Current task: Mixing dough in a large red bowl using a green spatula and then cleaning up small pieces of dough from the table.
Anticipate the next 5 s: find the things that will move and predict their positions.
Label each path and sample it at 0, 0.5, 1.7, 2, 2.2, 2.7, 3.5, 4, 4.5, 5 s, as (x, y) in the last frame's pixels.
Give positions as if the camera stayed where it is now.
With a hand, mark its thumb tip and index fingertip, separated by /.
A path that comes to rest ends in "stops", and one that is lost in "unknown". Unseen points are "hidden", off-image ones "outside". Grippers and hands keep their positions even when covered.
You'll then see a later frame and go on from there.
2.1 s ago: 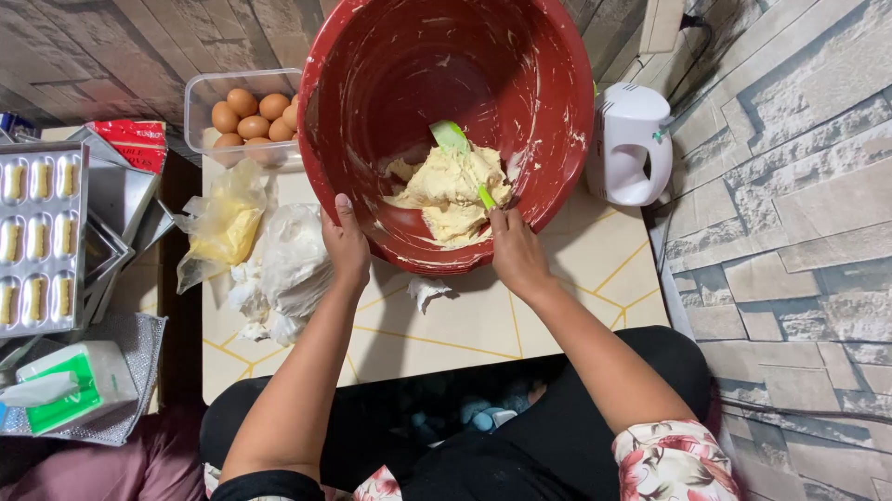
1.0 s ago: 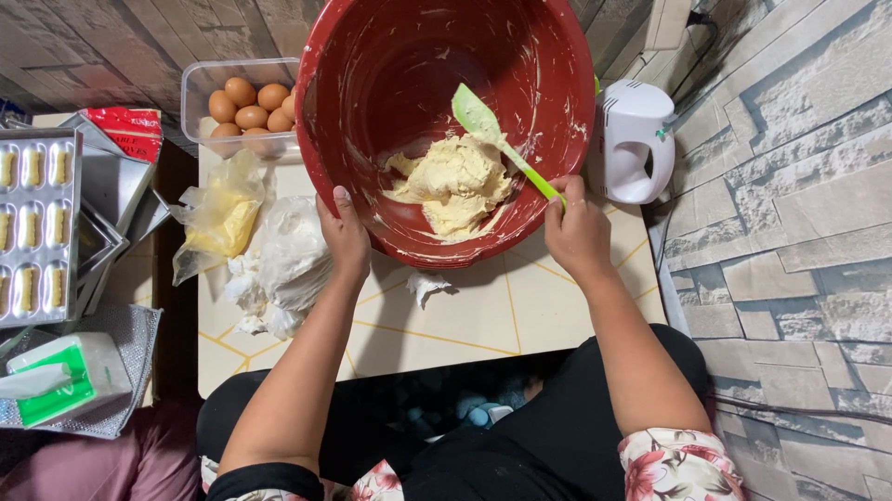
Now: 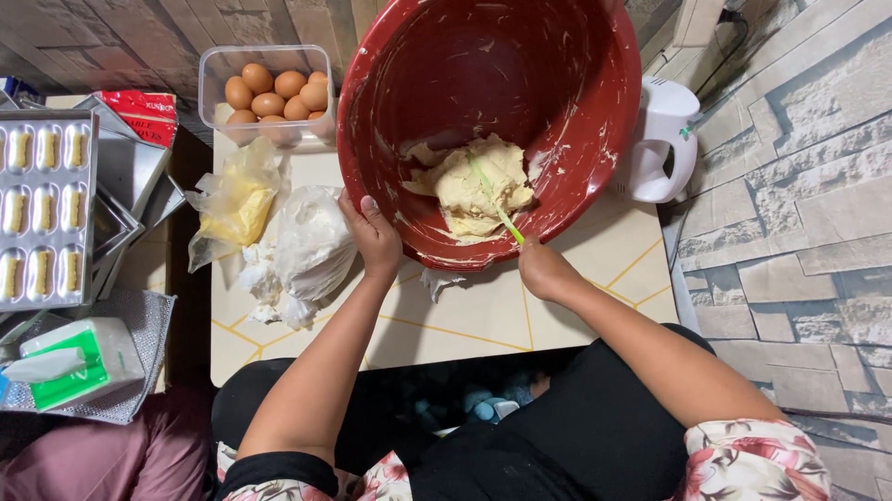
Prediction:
large red mixing bowl: (488, 117) (487, 122) (469, 107) stops
green spatula: (499, 212) (483, 248) (462, 229) (521, 185) (530, 178) (528, 174) (529, 166) (535, 162) (539, 152) (526, 179)
right hand: (530, 254)/(531, 256) (492, 274)/(490, 284) (473, 253)/(478, 255) (535, 201)/(537, 210) (539, 207)/(536, 208) (545, 211)/(553, 190) (543, 196)/(548, 193) (551, 195)/(558, 191) (571, 192)/(568, 186) (551, 219)/(550, 213)

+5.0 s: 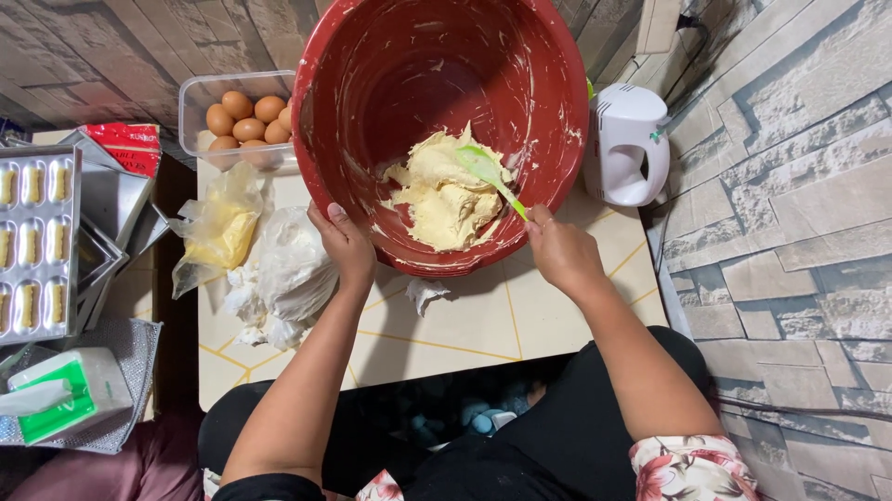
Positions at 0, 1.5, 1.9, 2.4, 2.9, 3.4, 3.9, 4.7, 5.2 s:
large red mixing bowl: (439, 122) (439, 124) (438, 123) (438, 128) (435, 135) (457, 146) (449, 140) stops
green spatula: (503, 189) (524, 147) (490, 193) (507, 163) (492, 217) (479, 255) (441, 272) (511, 186) (514, 186)
left hand: (331, 206)/(323, 190) (330, 204)/(325, 192) (329, 205)/(323, 192) (328, 202)/(322, 190) (323, 205)/(320, 196) (337, 209)/(338, 204) stops
right hand: (530, 228)/(530, 222) (544, 203)/(559, 201) (515, 225)/(516, 217) (540, 212)/(543, 205) (545, 252)/(547, 249) (503, 294)/(512, 308) (449, 293)/(447, 299) (536, 228)/(542, 206) (537, 216)/(532, 212)

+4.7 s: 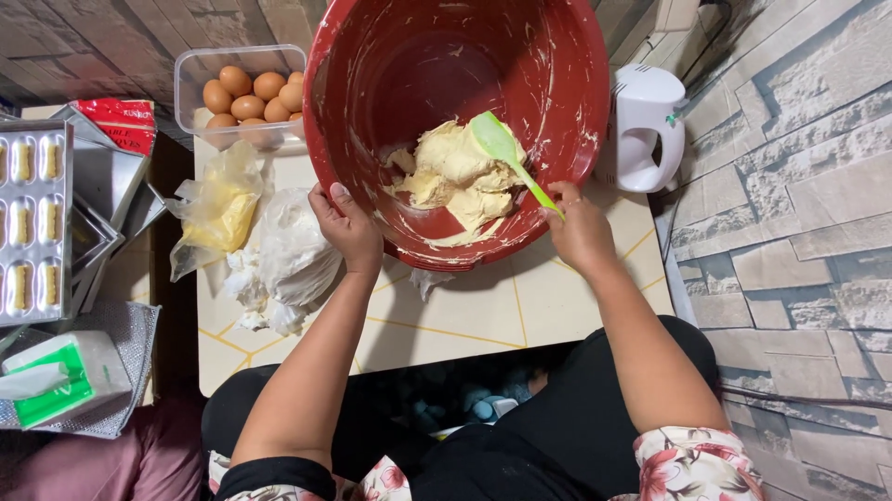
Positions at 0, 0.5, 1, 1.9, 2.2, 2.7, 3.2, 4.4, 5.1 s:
green spatula: (520, 170) (523, 170) (556, 131) (501, 166) (487, 166) (479, 170) (471, 191) (452, 222) (495, 176)
left hand: (332, 189)/(336, 185) (333, 188)/(336, 185) (334, 187)/(335, 185) (332, 191)/(310, 172) (335, 191)/(311, 171) (343, 194)/(316, 172) (351, 199)/(324, 176) (346, 195)/(319, 171) (343, 191)/(315, 169)
right hand: (545, 213)/(551, 191) (547, 201)/(541, 197) (581, 176)/(574, 172) (533, 208)/(534, 188) (527, 221)/(518, 194) (523, 232)/(506, 193) (511, 249)/(496, 213) (474, 245)/(465, 232) (512, 202)/(504, 187)

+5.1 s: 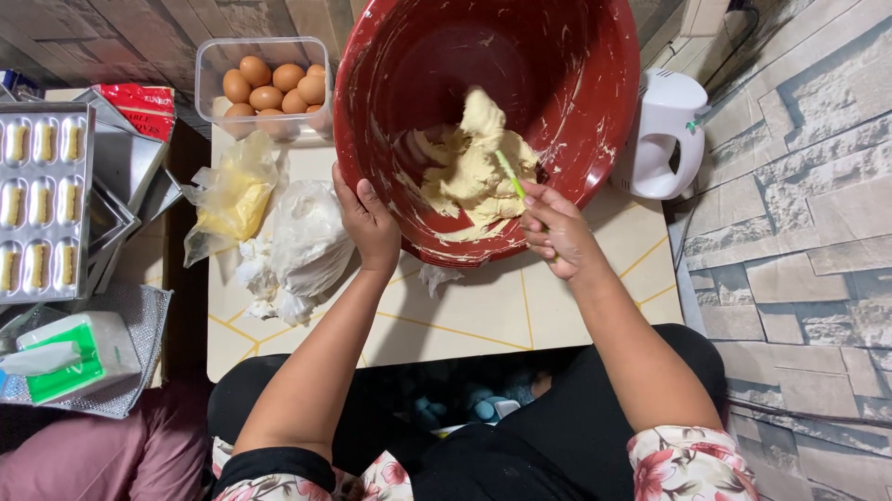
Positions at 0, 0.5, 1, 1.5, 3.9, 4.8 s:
large red mixing bowl: (486, 113) (480, 108) (463, 105) (464, 105) (463, 112) (463, 112)
green spatula: (511, 175) (541, 183) (540, 166) (545, 152) (538, 192) (538, 192)
left hand: (360, 184)/(333, 160) (357, 182)/(329, 158) (348, 181)/(322, 161) (345, 174)/(328, 155) outside (313, 200)/(296, 181)
right hand: (527, 202)/(520, 187) (555, 212)/(545, 202) (552, 198)/(554, 188) (561, 199)/(563, 187) (507, 285)/(496, 281) (451, 282)/(443, 278)

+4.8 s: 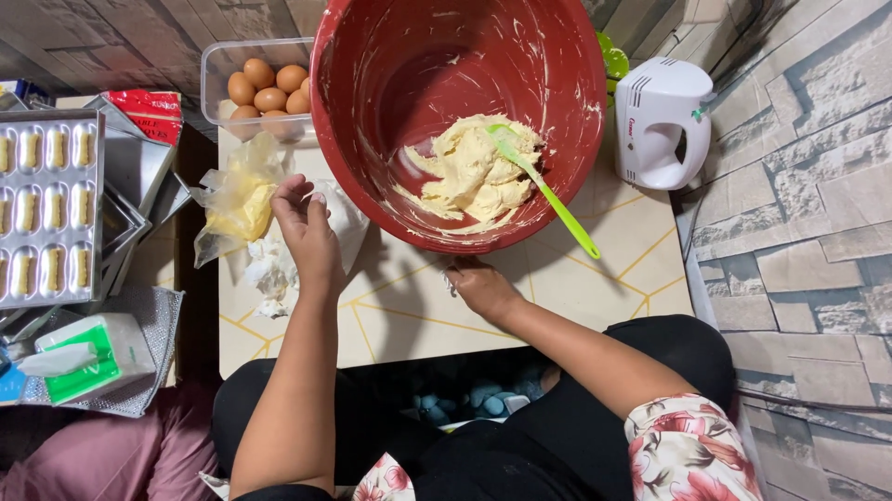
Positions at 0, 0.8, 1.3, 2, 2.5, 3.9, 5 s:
green spatula: (541, 185) (535, 172) (533, 168) (530, 142) (476, 177) (494, 222) (470, 184)
lump of pale yellow dough: (477, 168) (477, 164) (475, 164) (456, 147) (461, 149) stops
left hand: (317, 199)/(300, 180) (373, 165)/(342, 156) (386, 179)/(367, 163) (372, 166)/(355, 147) (351, 154)/(335, 130) (334, 160)/(346, 139) (330, 162)/(338, 139)
right hand: (457, 277)/(448, 274) (565, 224)/(565, 186) (555, 213)/(556, 193) (557, 187)/(553, 173) (521, 225)/(509, 198) (541, 229)/(531, 225) (499, 204)/(488, 195)

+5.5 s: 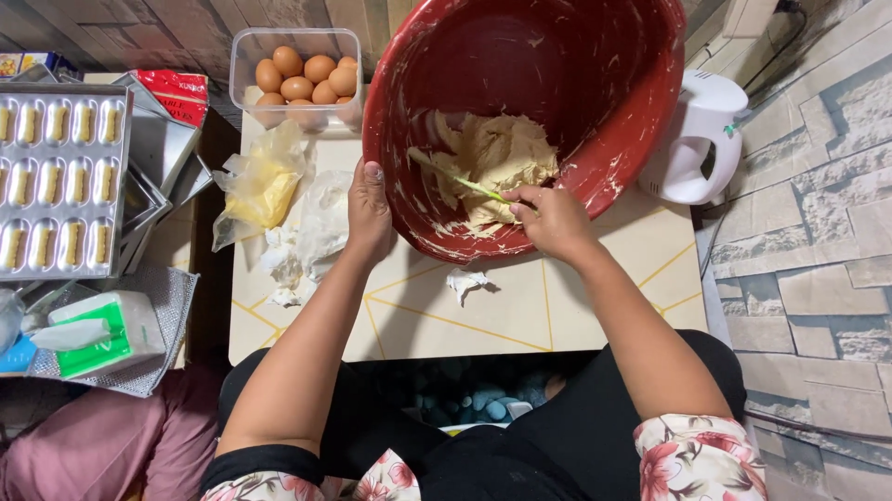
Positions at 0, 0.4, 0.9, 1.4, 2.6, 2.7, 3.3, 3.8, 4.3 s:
large red mixing bowl: (523, 109) (497, 107) (478, 103) (473, 102) (488, 110) (491, 114) (499, 116) (484, 110) (480, 109)
green spatula: (471, 185) (503, 167) (540, 159) (568, 142) (520, 206) (519, 215) (494, 236) (466, 229) (538, 187)
left hand: (372, 158)/(382, 134) (353, 167)/(361, 148) (348, 167)/(359, 176) (350, 166)/(361, 185) (359, 179)/(374, 195) (362, 182)/(376, 198) (366, 187)/(378, 202) (361, 182)/(374, 195) (357, 176)/(372, 190)
right hand: (515, 211)/(506, 203) (538, 201)/(526, 184) (579, 189)/(567, 181) (611, 179)/(599, 171) (550, 257)/(558, 255) (544, 261)/(553, 262) (510, 269)/(515, 282) (485, 254)/(481, 267) (555, 213)/(548, 214)

